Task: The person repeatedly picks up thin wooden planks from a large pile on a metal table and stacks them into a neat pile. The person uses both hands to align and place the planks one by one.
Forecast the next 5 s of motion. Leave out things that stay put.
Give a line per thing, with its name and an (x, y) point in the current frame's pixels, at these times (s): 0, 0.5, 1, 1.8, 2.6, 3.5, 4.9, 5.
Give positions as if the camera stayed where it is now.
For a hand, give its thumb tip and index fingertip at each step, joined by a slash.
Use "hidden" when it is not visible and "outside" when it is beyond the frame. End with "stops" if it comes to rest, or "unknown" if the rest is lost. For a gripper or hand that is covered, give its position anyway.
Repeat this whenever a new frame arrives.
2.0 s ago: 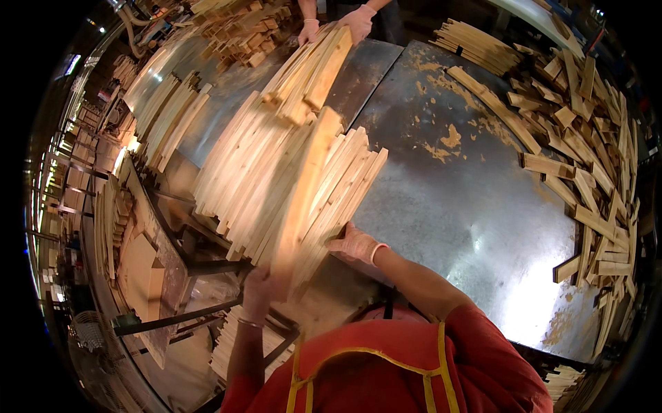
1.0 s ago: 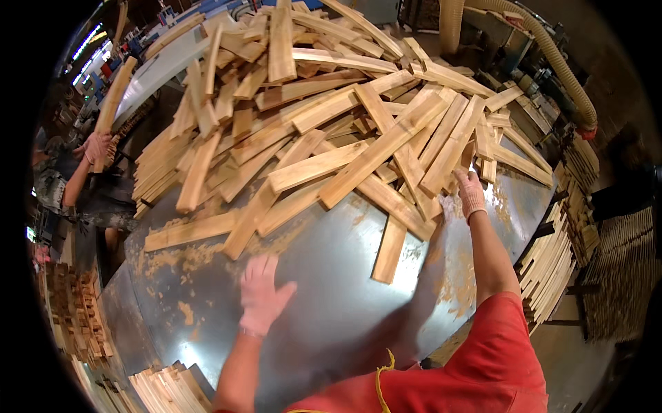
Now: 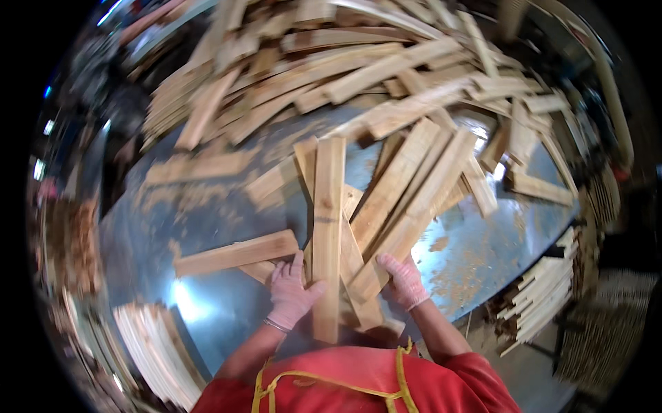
wooden plank: (328, 237) (260, 321) (240, 326) (204, 338) hidden hidden hidden hidden
wooden plank: (236, 253) (189, 321) (189, 321) (208, 341) hidden hidden hidden hidden
wooden plank: (343, 243) (268, 305) stops
wooden plank: (267, 275) (267, 344) stops
wooden plank: (349, 203) (247, 370) (247, 370) (247, 370) (231, 348) (197, 355) hidden hidden
wooden plank: (414, 212) (296, 249) (310, 246) (310, 246) (310, 246) (310, 246) (264, 249) (245, 277)
wooden plank: (395, 184) (283, 231) (283, 231) (283, 231) (283, 231) (283, 231) (257, 282) (247, 302)
left hand: (322, 286)/(294, 253) (255, 360)/(236, 344) (251, 376)/(244, 353) (230, 362)/(212, 352) (243, 382)/(231, 359) (222, 391)/(212, 380) (258, 389)/(238, 379) (248, 392)/(232, 381)
right hand: (380, 256)/(387, 239) (274, 316)/(280, 292) (247, 351)/(242, 318) (266, 398)/(260, 385) (255, 363)/(261, 329) (236, 394)/(232, 380) (258, 262)/(263, 238) (240, 294)/(237, 270)

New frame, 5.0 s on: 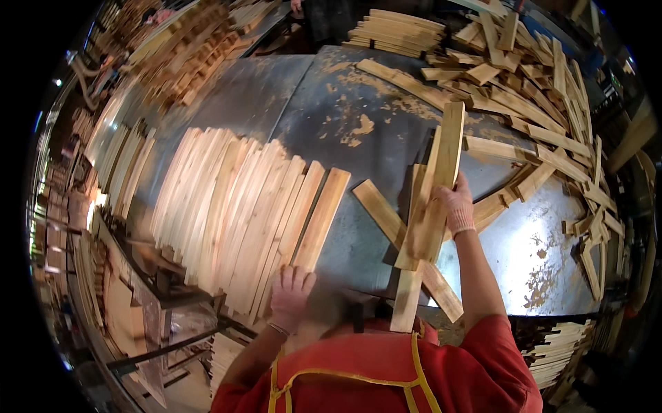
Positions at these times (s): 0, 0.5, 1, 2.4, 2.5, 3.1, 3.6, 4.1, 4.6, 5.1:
wooden plank: (410, 277) (410, 277) (362, 254) (361, 238) (347, 236) hidden hidden hidden hidden hidden
wooden plank: (401, 240) (401, 240) (401, 240) (401, 240) (401, 240) (391, 247) (331, 211) (319, 210) hidden hidden
wooden plank: (443, 181) (307, 217) (300, 226) hidden hidden hidden hidden hidden hidden hidden
wooden plank: (421, 201) (425, 198) (376, 196) (333, 215) (326, 217) hidden hidden hidden hidden hidden
wooden plank with dark knot: (491, 204) (491, 204) (491, 204) (491, 204) (491, 204) (491, 204) (505, 225) (444, 231) (336, 202) hidden
left hand: (307, 294)/(306, 270) (293, 294)/(279, 265) (292, 288)/(279, 260) (314, 276)/(303, 257) (312, 278)/(300, 259) (308, 275)/(301, 248) (312, 279)/(300, 244) (312, 262)/(303, 237) (321, 252)/(310, 223) (509, 214)/(512, 188)
right hand: (433, 188)/(440, 172) (339, 229)/(348, 215) (351, 242)/(373, 223) (333, 278)/(341, 255) (322, 279)/(327, 258) (382, 256)/(393, 251) (492, 210)/(508, 202) (429, 253)/(442, 235) (420, 270)/(414, 256) (603, 249)/(597, 250)

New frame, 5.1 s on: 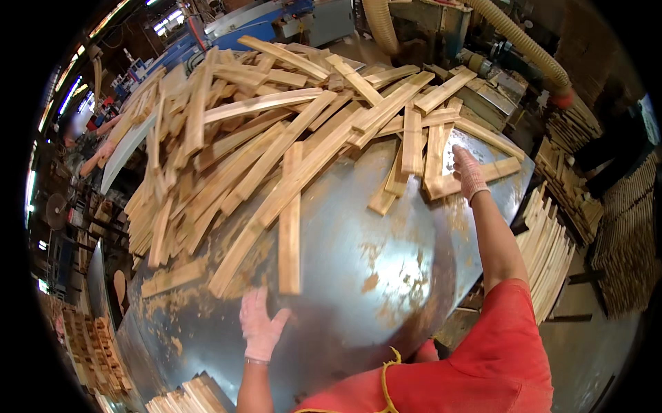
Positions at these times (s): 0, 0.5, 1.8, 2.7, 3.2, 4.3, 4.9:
wooden plank: (291, 217) (291, 217) (294, 401) hidden hidden hidden hidden
bunch of wooden planks: (412, 139) (406, 147) (327, 296) (308, 313) (300, 320) (244, 398) (253, 412)
wooden plank: hidden hidden hidden hidden hidden (209, 336) (215, 322)
left hand: (286, 313)/(263, 292) (366, 121)/(347, 111) (310, 396)/(287, 386) (278, 335)/(258, 328) (291, 365)/(277, 352) outside outside
right hand: (454, 146)/(452, 150) (440, 130)/(455, 132) (326, 277)/(335, 247) (317, 315)/(320, 297) (313, 335)/(313, 320) outside/(261, 408) (234, 310)/(217, 293)

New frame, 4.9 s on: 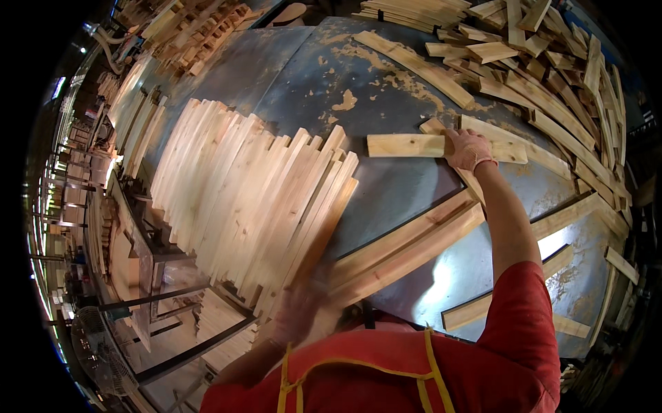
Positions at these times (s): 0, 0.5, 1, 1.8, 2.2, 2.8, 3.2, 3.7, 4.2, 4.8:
bunch of wooden planks: (310, 222) (310, 222) (307, 222) (302, 210) (299, 218) hidden hidden hidden hidden hidden
wooden plank: (445, 148) (395, 221) (338, 243) (329, 218) (318, 239) hidden hidden hidden hidden hidden
wooden plank: (468, 178) (468, 178) (468, 178) (466, 166) (338, 228) (357, 225) (340, 231) hidden hidden hidden
wooden plank: (398, 240) (398, 240) (398, 240) (398, 240) (398, 240) (432, 244) (432, 240) (435, 228) (362, 226) hidden
wooden plank: (409, 258) (409, 258) (409, 258) (409, 258) (409, 258) (447, 258) (442, 261) (435, 246) (374, 227) hidden
wooden plank: (564, 217) (564, 217) (564, 217) (564, 217) (564, 217) (564, 217) (561, 217) (509, 248) (380, 227) hidden
wooden plank: (502, 294) (502, 294) (502, 294) (502, 294) (502, 294) (502, 294) (502, 294) (502, 294) (502, 294) (510, 274)
left hand: (310, 307)/(318, 291) (322, 298)/(328, 285) (303, 296)/(304, 279) (294, 280)/(263, 255) (287, 276)/(266, 240) (319, 281)/(313, 260) (369, 296)/(365, 274) (392, 304)/(389, 269) (332, 299)/(325, 273) (435, 321)/(445, 286)
right hand: (453, 160)/(452, 131) (403, 194)/(398, 200) (341, 234)/(340, 249) (473, 188)/(485, 164) (336, 251)/(336, 238) (379, 304)/(372, 278) (549, 221)/(557, 234) (484, 266)/(494, 251) (335, 294)/(353, 266) (546, 319)/(560, 304)

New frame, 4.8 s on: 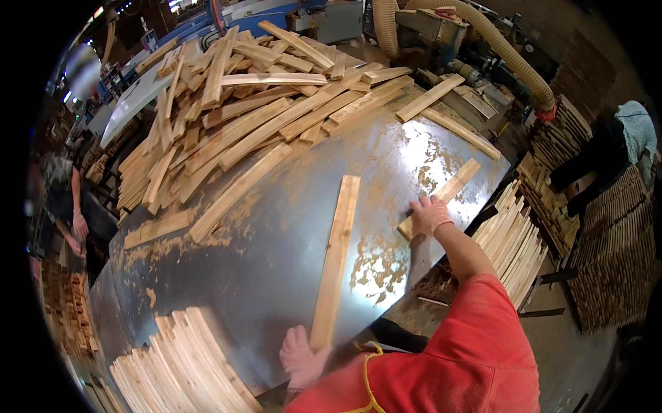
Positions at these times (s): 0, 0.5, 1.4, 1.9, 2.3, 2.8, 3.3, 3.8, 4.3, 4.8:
wooden plank: (335, 258) (315, 258) (205, 321) hidden hidden hidden hidden hidden hidden hidden
wooden plank: (442, 197) (357, 219) (217, 327) hidden hidden hidden hidden hidden hidden hidden
wooden plank: hidden hidden (268, 140) (268, 140) (283, 157) (314, 213) (240, 318) hidden hidden hidden
wooden plank: (386, 74) (386, 74) (386, 74) (383, 75) (381, 68) (333, 165) (250, 301) hidden hidden hidden
wooden plank: (240, 190) (240, 190) (240, 190) (240, 190) (240, 190) (240, 190) (240, 190) (240, 190) (246, 197) (302, 233)
wooden plank: hidden hidden (327, 121) (327, 121) (327, 121) (327, 121) (327, 121) (322, 127) (347, 156) (399, 184)
wooden plank: hidden hidden hidden (363, 93) (363, 93) (363, 93) (363, 93) (372, 93) (391, 111) (394, 122)
left hand: (329, 349)/(300, 327) (319, 324)/(316, 310) (262, 360)/(233, 347) (288, 169)/(276, 147) (296, 151)/(287, 135) (322, 185)/(315, 187) (277, 342)/(237, 337) (249, 251)/(231, 229) (238, 213)/(230, 203) (297, 253)/(283, 237)
right hand: (419, 225)/(413, 202) (323, 204)/(338, 197) (384, 149)/(384, 152) (377, 81)/(375, 87) (381, 80)/(377, 79) (357, 251)/(343, 252) (339, 264)/(326, 261) (345, 120)/(344, 115) (344, 133)/(353, 134) (360, 102)/(366, 90)

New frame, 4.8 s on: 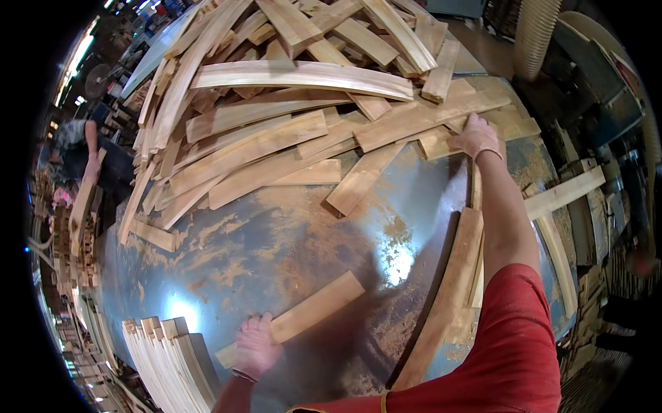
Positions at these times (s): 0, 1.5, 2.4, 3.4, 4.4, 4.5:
wooden plank: (293, 319) (281, 353) (233, 377) (198, 394) hidden hidden
pale wooden plank: (303, 74) (303, 74) (293, 322) hidden hidden hidden
wooden plank: hidden (443, 330) (427, 403) (428, 383) (266, 368) (260, 365)
wooden plank: hidden (403, 227) (403, 227) (403, 227) (289, 359) (272, 359)
left hand: (276, 346)/(269, 318) (269, 395)/(244, 376) (255, 400)/(257, 384) (287, 410)/(264, 390) (280, 405)/(278, 396) (278, 403)/(271, 393)
right hand: (453, 141)/(469, 122) (441, 342)/(447, 320) (339, 386)/(326, 359) (429, 369)/(433, 339) outside/(305, 401) outside/(300, 402)

